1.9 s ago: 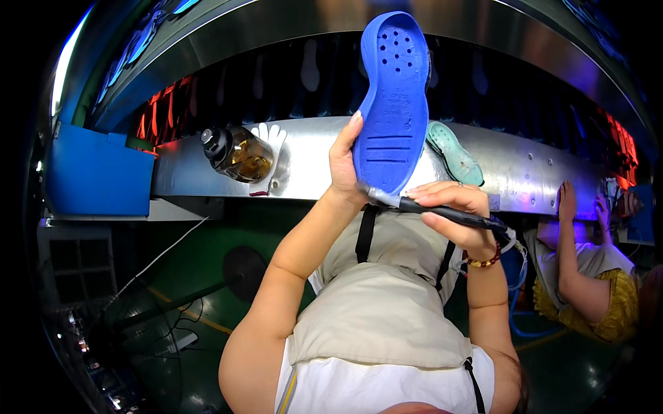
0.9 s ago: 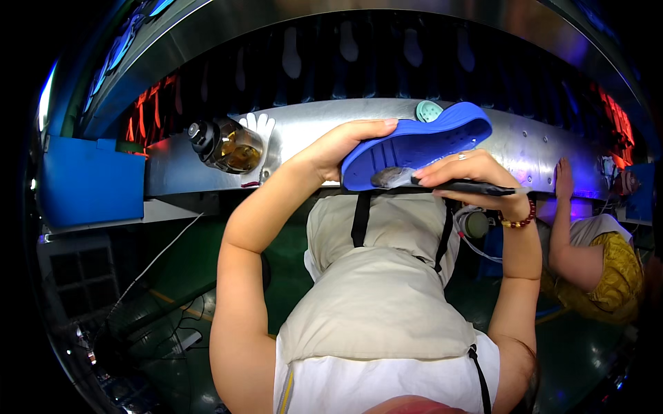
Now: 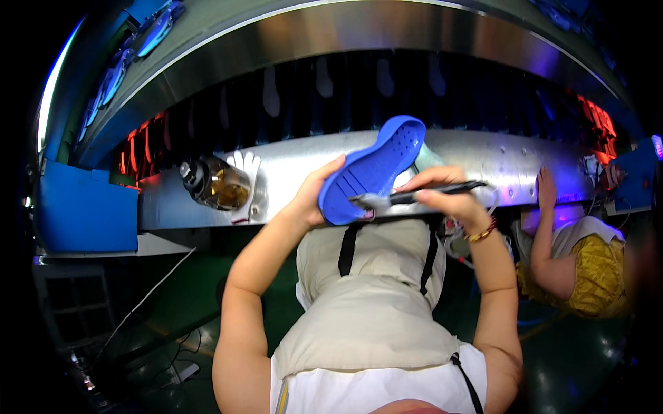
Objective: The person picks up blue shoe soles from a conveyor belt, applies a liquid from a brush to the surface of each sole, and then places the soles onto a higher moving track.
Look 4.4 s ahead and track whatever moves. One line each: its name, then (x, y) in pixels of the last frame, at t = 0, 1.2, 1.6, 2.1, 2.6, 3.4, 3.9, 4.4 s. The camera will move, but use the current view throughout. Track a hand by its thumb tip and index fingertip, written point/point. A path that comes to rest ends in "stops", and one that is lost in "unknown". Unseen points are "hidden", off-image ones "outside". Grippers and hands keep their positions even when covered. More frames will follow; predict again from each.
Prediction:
black glue brush with feed tube: (423, 194) (446, 182) (452, 150) (440, 92) (433, 85) (441, 90) (439, 81) (440, 82)
blue shoe sole: (373, 171) outside stops
left hand: (341, 154)/(369, 163) outside (333, 8)/outside (335, 9)/outside (334, 8)/outside (332, 8)/outside (336, 8)/outside (339, 9)/outside
right hand: (410, 197)/(402, 190) (454, 174)/(446, 172) (453, 138)/(461, 106) (438, 84)/(456, 49) (434, 73)/(453, 52) (439, 77)/(451, 47) (443, 58)/(452, 48) (444, 58)/(453, 48)

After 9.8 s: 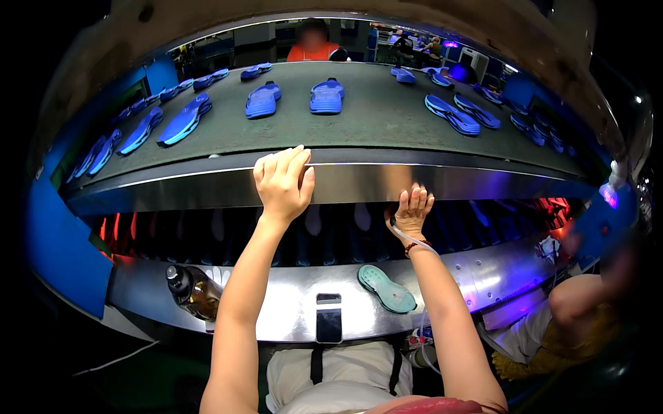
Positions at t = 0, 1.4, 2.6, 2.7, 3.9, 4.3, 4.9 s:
black glue brush with feed tube: (392, 219) (390, 220) (378, 295) (374, 294) (366, 317) (365, 304) (368, 317)
blue shoe sole: (263, 100) (300, 102) (339, 309) (340, 311) (329, 308) (328, 303) (305, 292)
left hand: (308, 167)/(305, 151) (296, 119)/(285, 112) (303, 288)/(351, 291) (305, 290)/(351, 292) (292, 286)/(341, 287) (284, 283)/(337, 284) (259, 280)/(317, 271)
right hand: (393, 203)/(402, 190) (398, 198)/(402, 191) (381, 295)/(375, 287) (373, 293)/(368, 286) (359, 318)/(350, 311) (355, 315)/(349, 304) (359, 333)/(352, 323)

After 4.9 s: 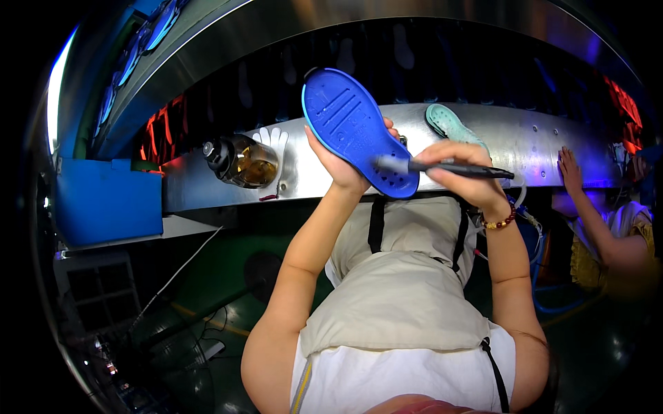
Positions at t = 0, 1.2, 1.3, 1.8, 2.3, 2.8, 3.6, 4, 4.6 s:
black glue brush with feed tube: (440, 168) (433, 196) (447, 204) (448, 190) (454, 200) (433, 221) (438, 187) (425, 196) (433, 186)
blue shoe sole: (359, 132) (422, 151) (421, 162) (400, 170) (373, 154) (376, 163) (362, 142) (373, 124) (382, 118)
left hand: (302, 127)/(375, 107) (387, 145)/(409, 152) (390, 155)/(408, 163) (368, 150)/(388, 162) (317, 122)/(369, 126) (330, 134)/(387, 125) (304, 112)/(371, 104) (340, 131)/(379, 114) (345, 121)/(382, 111)
right hand: (429, 189)/(421, 174) (429, 209)/(418, 197) (437, 218)/(424, 205) (444, 204)/(433, 190) (450, 206)/(441, 190) (416, 215)/(412, 207) (436, 193)/(426, 183) (420, 195)/(414, 183) (426, 201)/(422, 189)

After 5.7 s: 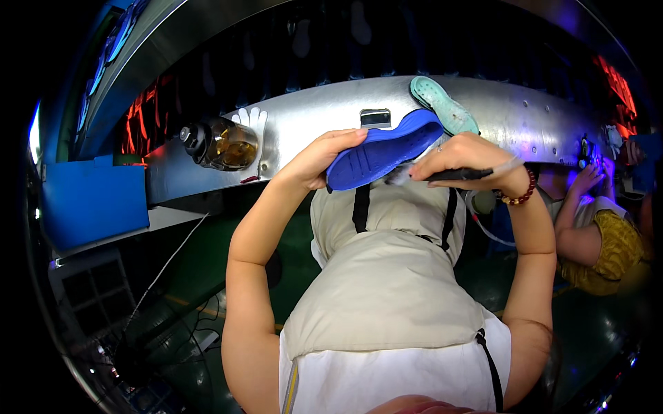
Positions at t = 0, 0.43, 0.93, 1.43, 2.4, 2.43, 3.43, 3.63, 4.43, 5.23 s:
black glue brush with feed tube: (451, 175) (440, 154) (411, 112) (406, 119) (453, 119) (459, 120) (418, 102) (401, 105) (418, 131) (419, 161)
blue shoe sole: (385, 151) (372, 131) (378, 124) (363, 119) hidden hidden hidden hidden hidden hidden
blue shoe sole: hidden hidden hidden hidden outside outside (378, 137) (380, 137) (364, 134) (317, 100)
left hand: (365, 129)/(380, 137) (348, 116)/(368, 118) (363, 115)/(380, 111) (335, 114)/(362, 111) outside outside (333, 118)/(395, 119) (338, 118)/(390, 114) (314, 111)/(382, 109) (254, 114)/(331, 71)
right hand: (435, 186)/(420, 177) (424, 163)/(413, 152) (393, 100)/(398, 117) (393, 115)/(391, 107) (462, 126)/(459, 109) (462, 125)/(459, 109) (416, 101)/(410, 95) (391, 107)/(390, 97) (413, 128)/(405, 121) (414, 176)/(405, 160)

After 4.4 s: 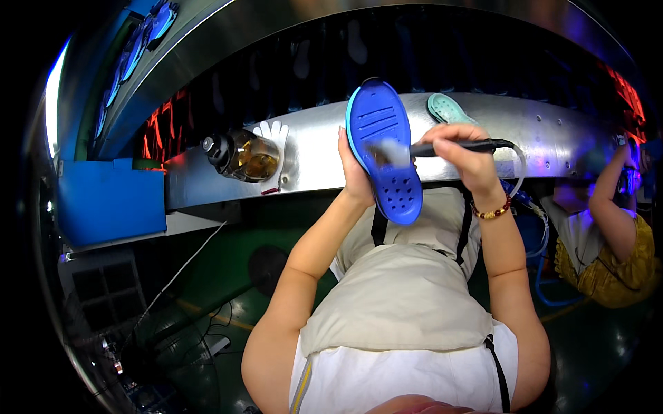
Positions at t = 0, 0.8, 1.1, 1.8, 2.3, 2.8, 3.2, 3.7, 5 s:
black glue brush with feed tube: (435, 149) (436, 178) (436, 178) (437, 183) (457, 171) (454, 180) (430, 133) (493, 137) (483, 147)
blue shoe sole: (383, 151) (338, 118) (344, 117) (415, 126) (400, 162) (376, 150) (422, 154) (474, 198) (430, 143)
left hand: (335, 129)/(400, 127) (278, 130)/(352, 90) (284, 118)/(357, 88) (378, 126)/(401, 131) (373, 140)/(394, 157) (305, 127)/(345, 133) (347, 125)/(385, 130) (417, 168)/(425, 179) (432, 123)/(425, 129)
right hand: (430, 146)/(422, 139) (431, 193)/(423, 178) (434, 183)/(426, 171) (428, 199)/(419, 183) (450, 191)/(438, 177) (447, 193)/(438, 180) (426, 131)/(420, 124) (500, 136)/(494, 128) (494, 147)/(487, 138)

